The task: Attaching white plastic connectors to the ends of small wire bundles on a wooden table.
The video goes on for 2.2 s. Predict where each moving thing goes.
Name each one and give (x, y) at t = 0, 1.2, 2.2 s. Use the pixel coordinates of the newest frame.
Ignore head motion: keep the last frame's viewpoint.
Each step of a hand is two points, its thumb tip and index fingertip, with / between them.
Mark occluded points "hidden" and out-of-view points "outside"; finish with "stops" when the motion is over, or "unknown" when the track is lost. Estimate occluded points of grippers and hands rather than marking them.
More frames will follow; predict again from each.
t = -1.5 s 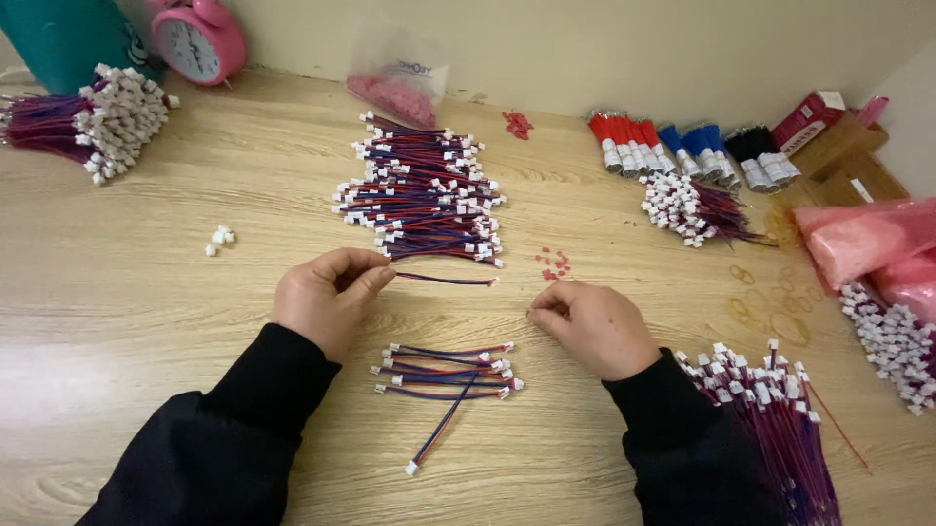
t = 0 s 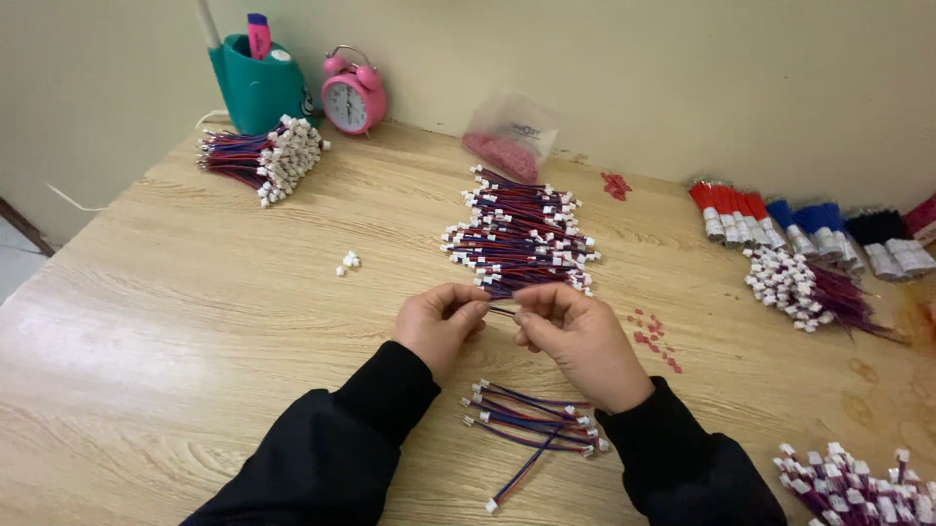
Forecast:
left hand: (486, 307)/(487, 299) (499, 314)/(494, 292) (502, 319)/(501, 295)
right hand: (517, 322)/(515, 296) (505, 315)/(499, 307) (505, 327)/(501, 314)

